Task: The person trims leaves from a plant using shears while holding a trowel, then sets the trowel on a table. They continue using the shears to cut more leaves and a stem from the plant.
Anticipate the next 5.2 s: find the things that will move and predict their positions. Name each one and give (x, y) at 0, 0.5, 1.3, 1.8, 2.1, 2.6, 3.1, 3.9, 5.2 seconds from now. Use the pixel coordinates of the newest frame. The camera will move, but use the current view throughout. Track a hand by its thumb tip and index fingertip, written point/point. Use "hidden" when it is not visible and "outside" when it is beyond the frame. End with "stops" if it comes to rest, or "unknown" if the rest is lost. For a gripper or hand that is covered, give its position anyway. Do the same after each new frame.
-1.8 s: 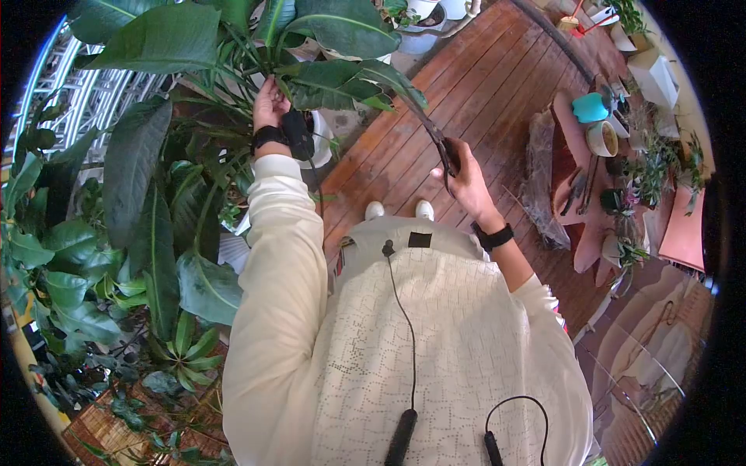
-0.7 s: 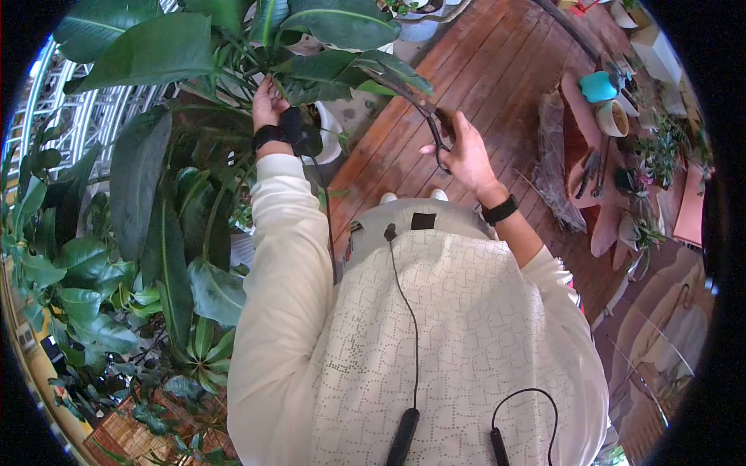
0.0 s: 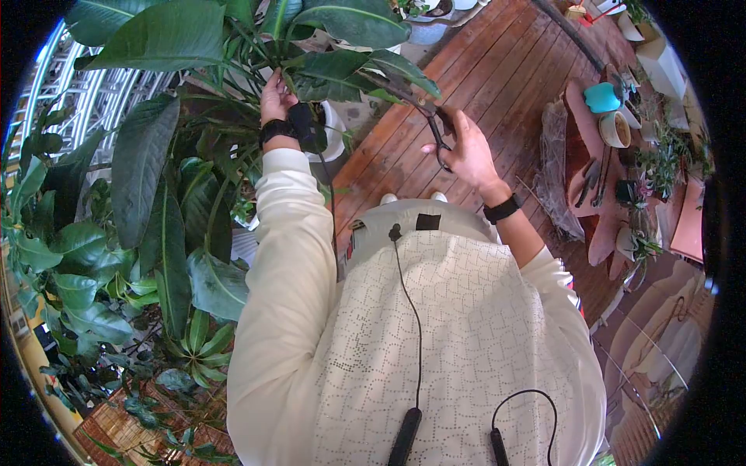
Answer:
long black shears: (424, 107) (423, 110) (425, 110) (423, 113) (423, 115) (443, 104) (437, 107) (421, 110) (423, 116)
right hand: (424, 148)/(444, 111) (423, 149)/(444, 122) (428, 146)/(443, 116) (432, 146)/(442, 121) (433, 147)/(445, 123) (439, 138)/(458, 118) (435, 146)/(456, 114) (418, 146)/(441, 119) (417, 159)/(442, 126)

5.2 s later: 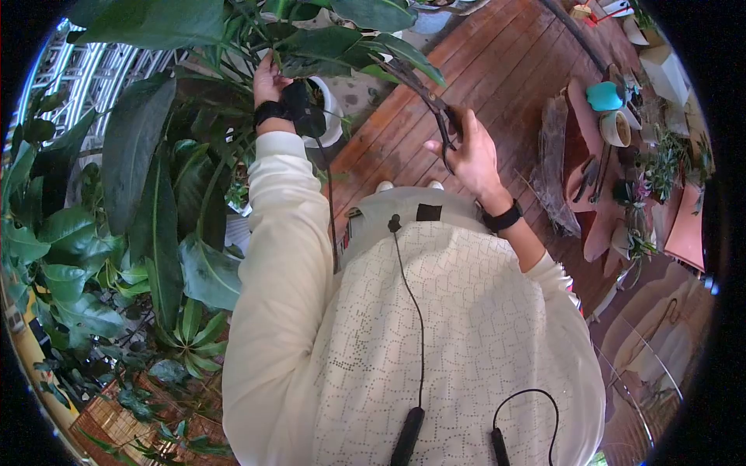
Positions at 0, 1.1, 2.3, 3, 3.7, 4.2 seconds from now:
long black shears: (432, 100) (424, 109) (430, 100) (429, 92) (455, 87) (474, 128)
right hand: (425, 144)/(451, 112) (421, 151)/(443, 119) (429, 133)/(451, 117) (426, 125)/(449, 99) (444, 115)/(467, 100) (483, 142)/(474, 140)

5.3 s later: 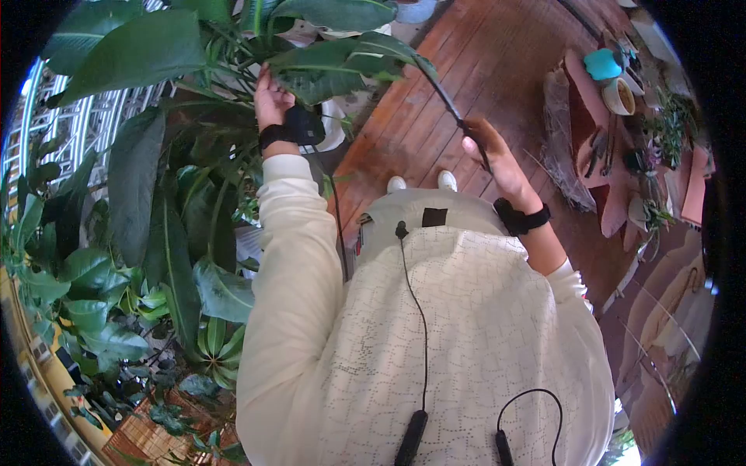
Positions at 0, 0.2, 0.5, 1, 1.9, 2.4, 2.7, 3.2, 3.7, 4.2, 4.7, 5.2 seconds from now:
long black shears: (456, 115) (458, 111) (459, 111) (459, 105) (450, 103) (450, 101) (448, 100) (447, 100) (447, 101) (448, 107) (471, 106) (464, 140)
left hand: (267, 71)/(268, 66) (268, 67)/(272, 71) (270, 73)/(270, 70) (267, 75)/(267, 71) (260, 77)/(272, 72) (264, 78)/(266, 74) (262, 77)/(270, 73) (263, 78)/(266, 72) (263, 77)/(267, 72) (264, 76)/(268, 71) (263, 77)/(268, 71) (257, 89)/(263, 80)
right hand: (462, 141)/(461, 127) (466, 138)/(464, 127) (462, 149)/(471, 121) (460, 144)/(474, 116) (450, 140)/(462, 110) (459, 135)/(467, 110) (449, 142)/(472, 116) (454, 136)/(467, 112) (454, 134)/(467, 115) (447, 136)/(463, 121) (473, 128)/(476, 112) (512, 150)/(485, 153)

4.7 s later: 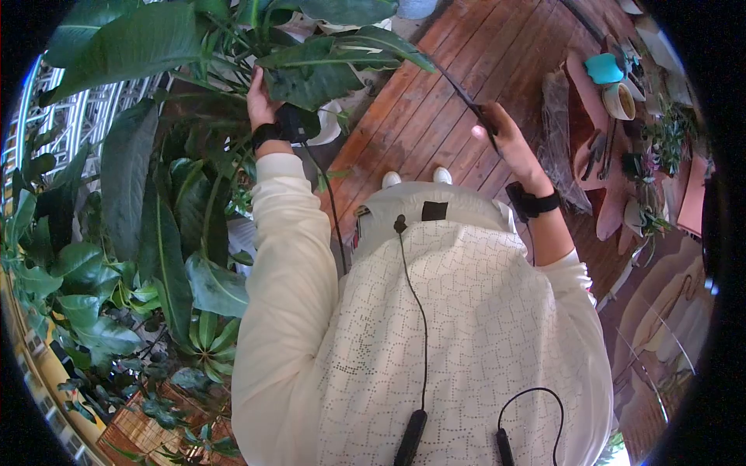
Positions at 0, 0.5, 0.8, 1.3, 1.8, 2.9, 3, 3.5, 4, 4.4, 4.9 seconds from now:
long black shears: (471, 104) (462, 138) (448, 139) (455, 124) (453, 112) (444, 131) (444, 130) (451, 120) (425, 125) (425, 121) (395, 119)
left hand: (259, 69)/(265, 62) (252, 80)/(259, 72) (250, 88)/(256, 79) (241, 95)/(249, 82) (231, 104)/(245, 81) (314, 97)/(300, 90) (318, 95)/(303, 88) (323, 105)/(309, 95) (326, 111)/(311, 102) (327, 116)/(316, 105) (312, 131)/(298, 120)
right hand: (472, 127)/(476, 110) (512, 151)/(483, 152) (498, 145)/(473, 148) (503, 130)/(477, 133) (505, 123)/(475, 128) (487, 149)/(455, 137) (487, 151)/(456, 138) (487, 132)/(472, 124) (460, 130)/(442, 127) (459, 121)/(441, 115) (423, 107)/(413, 108)

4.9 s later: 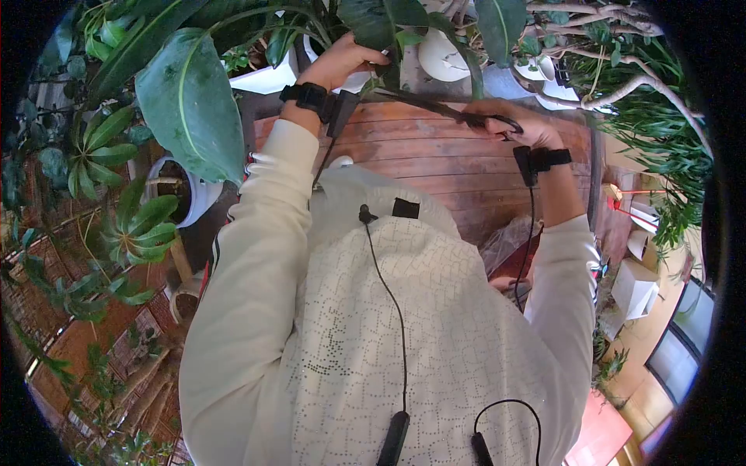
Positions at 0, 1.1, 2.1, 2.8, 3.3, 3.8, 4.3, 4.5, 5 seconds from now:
long black shears: (451, 113) (453, 108) (455, 127) stops
left hand: (384, 58)/(381, 42) (396, 60)/(395, 43) (402, 52)/(407, 40) (401, 52)/(405, 41) (399, 49)/(402, 40) (402, 50)/(406, 40) stops
right hand: (486, 125)/(465, 123) (480, 119)/(465, 108) (492, 151)/(468, 149) (485, 151)/(466, 147) (478, 149)/(463, 140) (477, 155)/(466, 144) (476, 153)/(468, 148) (475, 154)/(466, 150) (471, 153)/(461, 140)

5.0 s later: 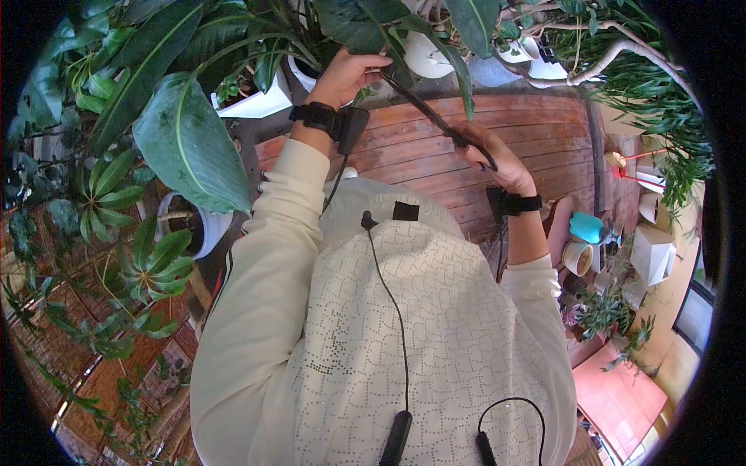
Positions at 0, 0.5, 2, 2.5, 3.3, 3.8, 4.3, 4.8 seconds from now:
long black shears: (443, 125) (440, 125) (442, 125) (461, 141) (435, 116) (459, 128) (445, 136) (441, 134)
left hand: (387, 58)/(386, 48) (389, 58)/(387, 45) (393, 60)/(390, 48) (393, 60)/(391, 48) (334, 43)/(321, 34) (354, 53)/(334, 38) (353, 58)/(325, 37) (343, 46)/(330, 30)
right hand: (464, 152)/(453, 140) (459, 148)/(448, 136) (453, 150)/(453, 142) (477, 174)/(467, 161) (445, 141)/(446, 137) (473, 158)/(463, 144) (469, 171)/(457, 157) (464, 165)/(447, 150)

